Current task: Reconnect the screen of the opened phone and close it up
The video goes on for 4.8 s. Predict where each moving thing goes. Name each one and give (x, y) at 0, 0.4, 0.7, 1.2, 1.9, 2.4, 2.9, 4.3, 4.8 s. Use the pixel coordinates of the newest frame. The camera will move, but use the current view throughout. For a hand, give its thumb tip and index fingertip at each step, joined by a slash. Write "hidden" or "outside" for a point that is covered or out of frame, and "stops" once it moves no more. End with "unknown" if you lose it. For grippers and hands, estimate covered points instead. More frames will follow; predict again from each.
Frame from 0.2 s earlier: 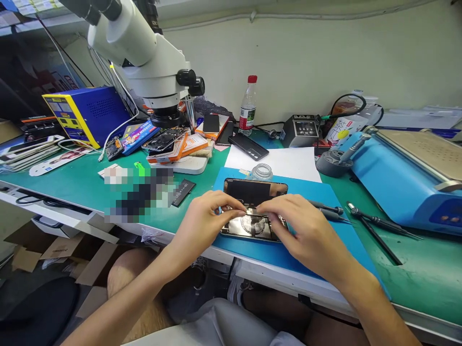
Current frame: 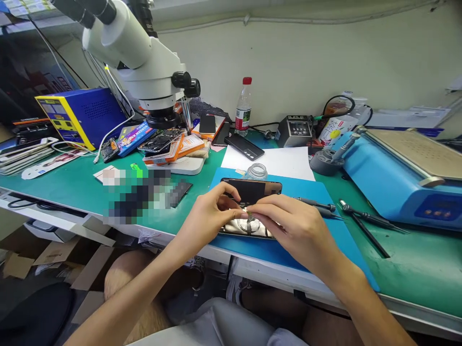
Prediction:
gray precision screwdriver: hidden hidden hidden hidden (310, 237) (328, 224) (331, 229) (249, 228) (353, 211)
left hand: (247, 212)/(238, 202) (241, 203)/(235, 204) (232, 209)/(240, 207) (235, 212)/(242, 211) (240, 218)/(242, 212) (238, 216)/(242, 212) (240, 217)/(243, 213) (237, 216)/(245, 211) (237, 214)/(244, 212)
right hand: (258, 214)/(250, 210) (254, 209)/(250, 207) (251, 206)/(249, 207) (253, 207)/(250, 208) (297, 218)/(307, 224) (319, 218)/(323, 216) (320, 223)/(325, 220) (252, 221)/(247, 220) (333, 206)/(342, 194)

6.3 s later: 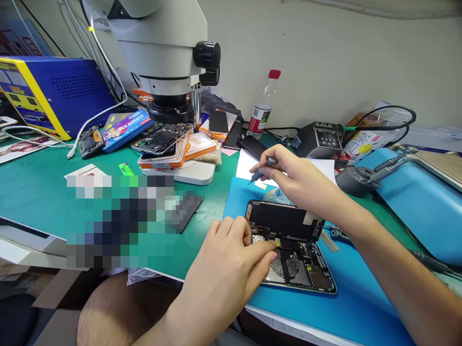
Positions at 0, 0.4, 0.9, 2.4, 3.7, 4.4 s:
gray precision screwdriver: (261, 170) (264, 171) (355, 183) (314, 239) (315, 243) (309, 228)
right hand: (261, 166)/(262, 166) (262, 168)/(261, 168) (365, 169)/(371, 140) (306, 240)/(327, 206) (308, 242)/(348, 215) (304, 228)/(316, 197)

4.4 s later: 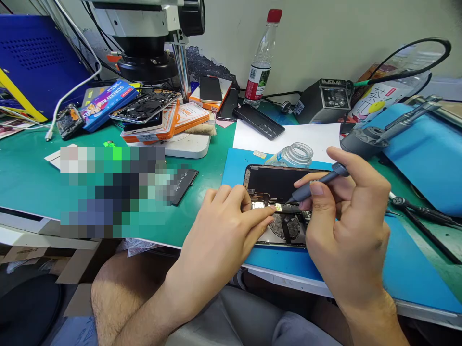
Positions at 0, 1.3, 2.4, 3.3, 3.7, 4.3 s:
gray precision screwdriver: (315, 185) (305, 186) (308, 182) (341, 184) (368, 185) (390, 188)
left hand: (269, 218)/(277, 206) (271, 219)/(277, 209) (270, 218)/(278, 205) (272, 218)/(274, 208) (270, 220)/(276, 213) (281, 209)/(275, 213)
right hand: (310, 187)/(326, 149) (311, 183)/(315, 150) (311, 189)/(319, 148) (323, 184)/(373, 140) (354, 177)/(418, 135) (376, 182)/(446, 142)

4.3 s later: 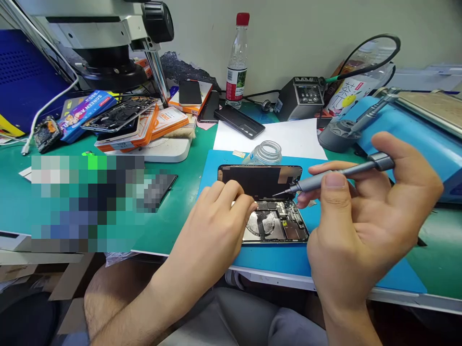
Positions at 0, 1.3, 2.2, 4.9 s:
gray precision screwdriver: (334, 177) (285, 186) (297, 186) (365, 210)
left hand: (252, 206)/(250, 209) (245, 208)/(249, 215) (243, 216)/(261, 201) (239, 143)/(245, 141)
right hand: (325, 173)/(369, 131) (278, 181)/(296, 147) (289, 184)/(322, 143) (360, 188)/(361, 171)

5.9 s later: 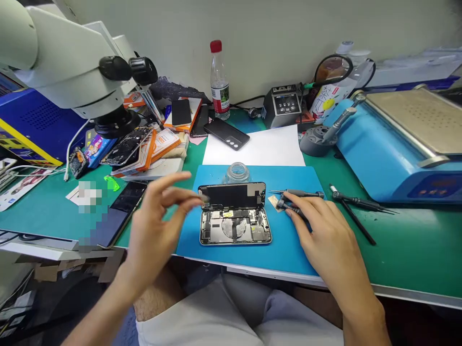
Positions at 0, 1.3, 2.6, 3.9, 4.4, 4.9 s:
gray precision screwdriver: (295, 209) (291, 208) (291, 207) (295, 128) (227, 151) (212, 159)
left hand: (194, 196)/(188, 170) (251, 216)/(257, 211) (250, 224)/(252, 213) (177, 203)/(183, 201) stops
right hand: (289, 210)/(284, 192) (289, 212)/(285, 193) (288, 212)/(284, 193) (280, 120)/(281, 116) (222, 143)/(224, 141) (206, 150)/(208, 151)

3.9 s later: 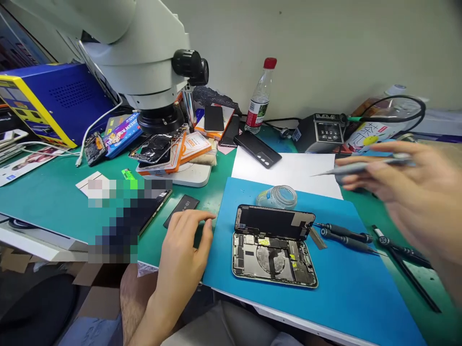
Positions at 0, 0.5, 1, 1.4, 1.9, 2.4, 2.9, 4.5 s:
gray precision screwdriver: (365, 166) (270, 172) (252, 177) (245, 178) (341, 175) (361, 250) (358, 252) (388, 245)
left hand: (209, 221)/(215, 219) (207, 221)/(214, 222) (207, 221)/(214, 221) (205, 220)/(213, 221) (210, 229)/(219, 226) (312, 269)/(313, 252) (297, 263)/(315, 256) (289, 265)/(299, 258)
right hand: (350, 155)/(343, 148) (269, 163)/(265, 161) (250, 168)/(245, 167) (244, 169)/(240, 169) (343, 159)/(341, 140) (350, 253)/(393, 211) (345, 255)/(380, 218) (340, 241)/(426, 216)

